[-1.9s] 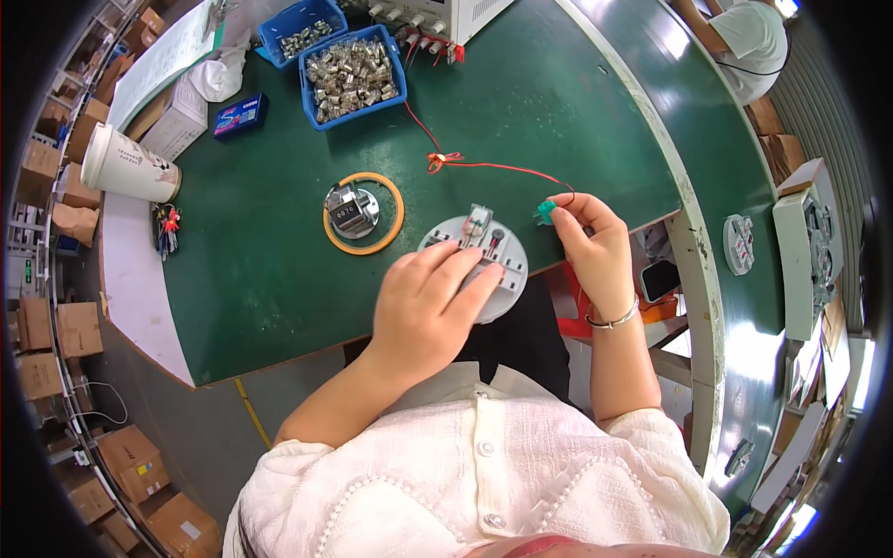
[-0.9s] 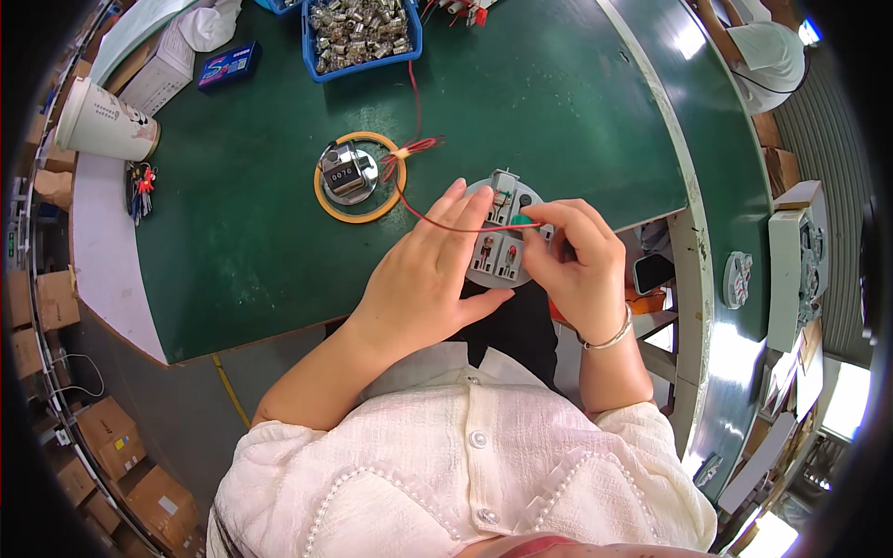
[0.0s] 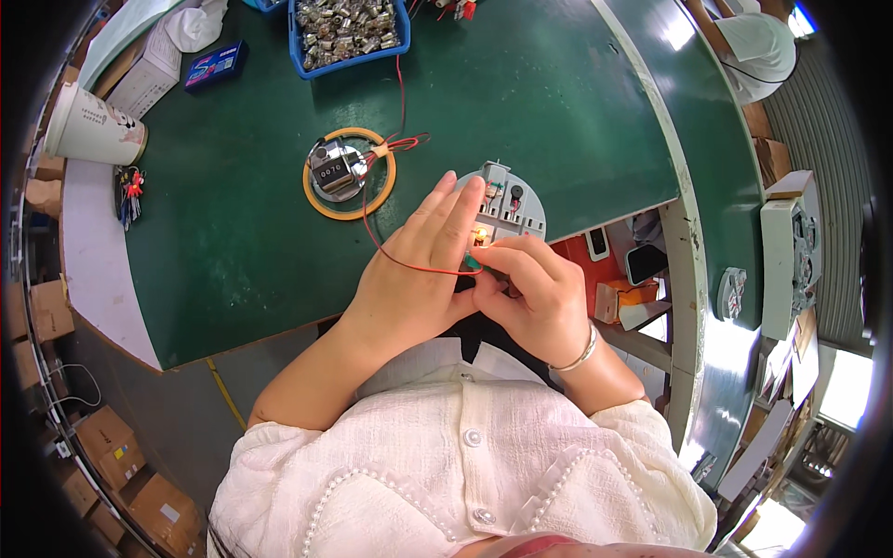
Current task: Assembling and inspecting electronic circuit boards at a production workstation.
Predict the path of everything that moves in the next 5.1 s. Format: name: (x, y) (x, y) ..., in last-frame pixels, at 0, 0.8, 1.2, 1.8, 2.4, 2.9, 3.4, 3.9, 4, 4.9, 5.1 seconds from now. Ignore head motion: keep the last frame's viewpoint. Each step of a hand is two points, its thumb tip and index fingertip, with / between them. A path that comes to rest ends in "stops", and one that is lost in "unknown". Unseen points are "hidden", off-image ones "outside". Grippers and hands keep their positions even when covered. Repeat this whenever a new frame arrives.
green test plug with red wire: (473, 261) (541, 220) (542, 238) (555, 239) (518, 190) stops
round gray circuit board unit: (495, 223) (512, 216) (517, 211) (520, 204) (614, 121) (696, 116) (748, 153) stops
left hand: (489, 278)/(481, 179) (492, 280)/(497, 208) (495, 280)/(502, 205) (498, 278)/(510, 198) (369, 187)/(330, 130) (347, 181)/(295, 119) (382, 226)/(391, 205) (391, 239)/(395, 224) (389, 240)/(393, 226) (405, 237)/(407, 224) (397, 239)/(404, 227)
right hand: (487, 273)/(478, 253) (545, 232)/(549, 208) (553, 250)/(550, 229) (551, 253)/(551, 229) (580, 189)/(598, 143) (667, 136)/(685, 129) (798, 239)/(798, 250) (813, 247)/(800, 261) (809, 234)/(798, 250) (811, 235)/(806, 240) (812, 237)/(807, 241)

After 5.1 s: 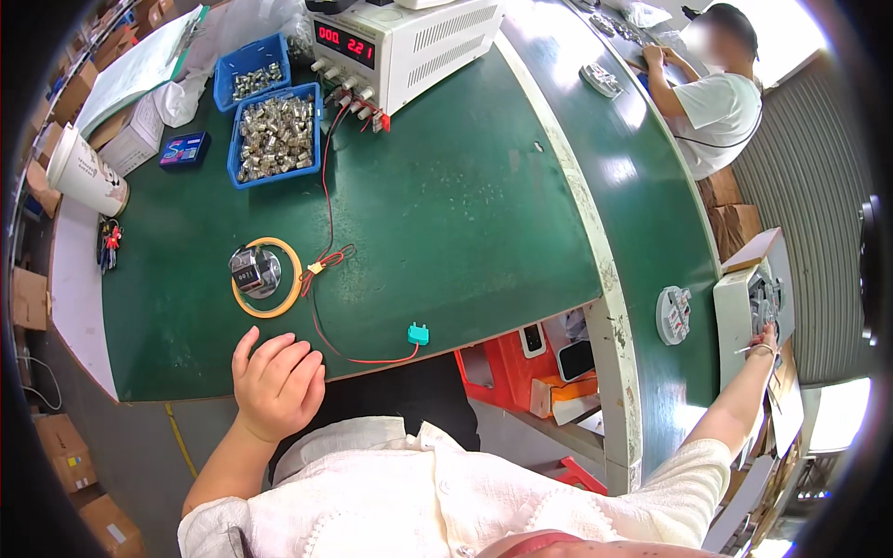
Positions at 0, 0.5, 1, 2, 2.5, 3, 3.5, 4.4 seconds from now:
green test plug with red wire: (417, 335) (417, 335) (417, 335) (417, 335) (417, 335) (417, 335) (419, 290) (376, 300)
round gray circuit board unit: hidden (729, 276) (423, 243) (302, 266) (309, 311) (313, 364) (351, 328) (370, 310)
round gray circuit board unit: hidden (743, 271) (437, 243) (452, 259) (514, 281) (458, 262) stops
round gray circuit board unit: hidden (754, 264) (485, 224) (386, 273) stops
left hand: (311, 367)/(315, 359) (314, 371)/(316, 361) (330, 381)/(331, 362) (265, 299)/(233, 229) (262, 333)/(250, 272) (354, 417)/(363, 411) (390, 385)/(403, 368) (383, 364)/(348, 261)
right hand: (773, 319)/(767, 324) (747, 291)/(742, 292) (455, 287)/(468, 246) (486, 257)/(487, 237) (585, 271)/(595, 248) (470, 323)/(469, 298) (429, 303)/(428, 281) (391, 311)/(384, 289)

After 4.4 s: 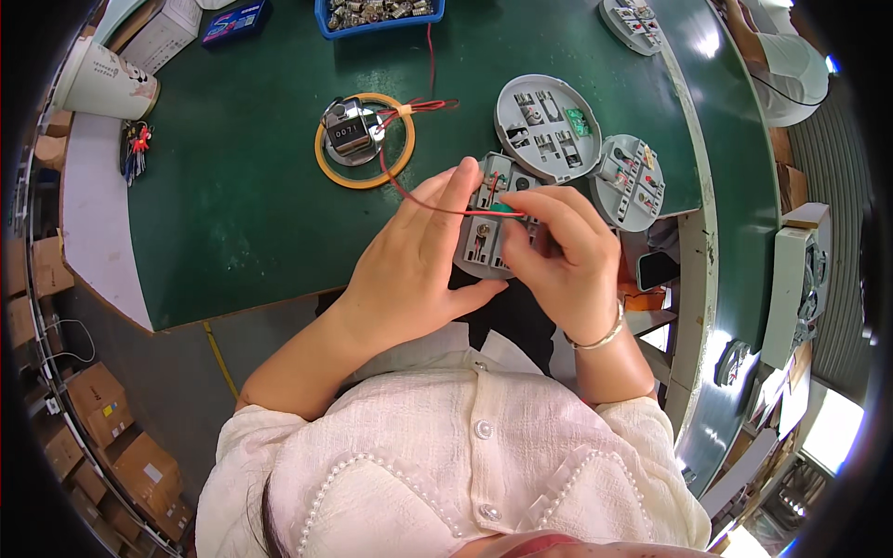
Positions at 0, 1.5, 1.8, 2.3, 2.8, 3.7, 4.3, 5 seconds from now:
green test plug with red wire: (504, 209) (518, 245) (550, 192) (547, 217) (571, 215) (617, 178) stops
round gray circuit board unit: (491, 219) (510, 196) (507, 197) (509, 198) (520, 201) (542, 209) (539, 312) (746, 259)
left hand: (491, 282)/(477, 157) (491, 260)/(506, 196) (488, 262)/(497, 198) (487, 263)/(496, 200) unknown
right hand: (514, 223)/(512, 196) (532, 259)/(523, 236) (560, 210)/(555, 186) (556, 231)/(551, 207) (575, 223)/(575, 201) (629, 190)/(620, 167) (622, 254)/(622, 199) (756, 264)/(760, 272)

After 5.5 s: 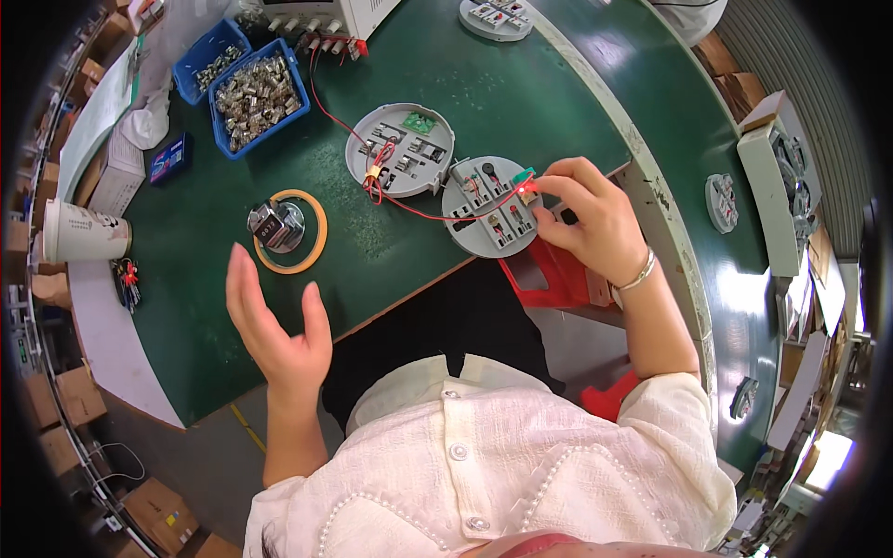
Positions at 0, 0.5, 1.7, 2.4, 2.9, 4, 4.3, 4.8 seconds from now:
green test plug with red wire: (523, 177) (522, 177) (522, 175) (522, 175) (522, 175) (521, 187) (503, 193) (515, 187)
small scrap of tape: hidden hidden hidden (159, 362) (96, 370) (92, 374) hidden hidden
left hand: (302, 285)/(246, 253) (348, 306)/(309, 272) (499, 303)/(503, 253) (198, 342)/(194, 338) (107, 381)/(118, 388) (148, 360)/(159, 350) (419, 337)/(414, 321) (497, 275)/(515, 235)
right hand: (544, 206)/(540, 185) (535, 197)/(534, 184) (547, 217)/(549, 206) (510, 274)/(494, 228) (596, 191)/(590, 163) (529, 194)/(523, 169) (520, 194)/(511, 169) (534, 199)/(523, 172)

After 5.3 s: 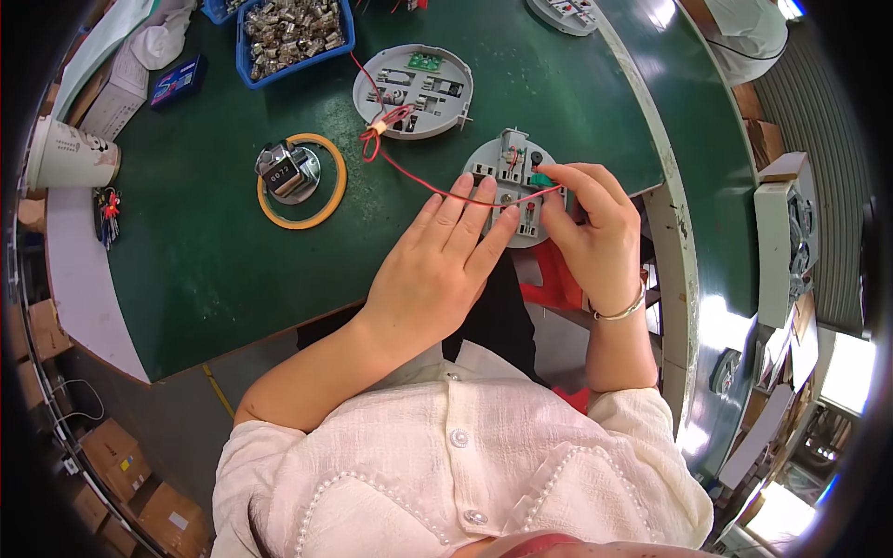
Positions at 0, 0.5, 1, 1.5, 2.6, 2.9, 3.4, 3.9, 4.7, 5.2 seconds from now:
green test plug with red wire: (541, 180) (535, 183) (516, 177) (516, 229) (569, 204) (560, 209) (434, 286) (358, 273) (258, 253) (258, 263)
round gray circuit board unit: (513, 190) (514, 192) (515, 193) (515, 193) (514, 194) (514, 192) (516, 194) (666, 122) (716, 217) (716, 217)
round gray circuit board unit: (413, 92) (413, 92) (413, 92) (413, 92) (413, 92) (413, 92) (413, 92) (413, 92) (463, 100) (496, 147)
left hand: (481, 256)/(508, 209) (480, 255)/(510, 209) (481, 257)/(506, 211) (484, 254)/(488, 209) (486, 254)/(521, 213) (484, 253)/(518, 212) (474, 284)/(478, 223) (319, 197)/(302, 181) (227, 215)/(259, 195) (239, 205)/(289, 189)
right hand: (553, 197)/(545, 167) (546, 193)/(541, 170) (532, 187)/(522, 159) (535, 241)/(522, 216) (585, 218)/(577, 193) (579, 222)/(568, 198) (517, 259)/(503, 220) (668, 138)/(678, 114) (510, 139)/(491, 110) (506, 204)/(498, 170)

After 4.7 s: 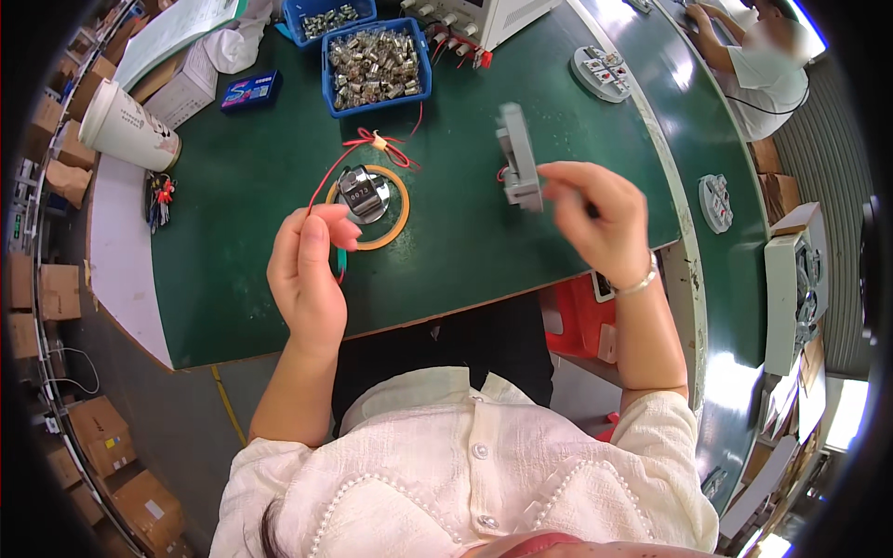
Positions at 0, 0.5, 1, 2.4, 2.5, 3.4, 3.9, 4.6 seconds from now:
green test plug with red wire: (342, 259) (350, 267) (355, 271) (500, 243) (513, 238) (512, 236) (513, 241) (500, 240)
round gray circuit board unit: (519, 158) (543, 199) (534, 195) (452, 230) (445, 231) (491, 246) stops
left hand: (306, 223)/(336, 212) (321, 217)/(366, 212) (315, 222)/(362, 221) (474, 259)/(463, 197) (466, 276)/(457, 217) (496, 303)/(484, 225) (497, 302)/(483, 214) (494, 300)/(484, 214)
right hand: (551, 193)/(538, 167) (542, 249)/(539, 219) (555, 231)/(559, 207) (507, 250)/(509, 231) (521, 242)/(523, 226) (530, 243)/(529, 224) (526, 253)/(526, 234) (510, 255)/(517, 234)

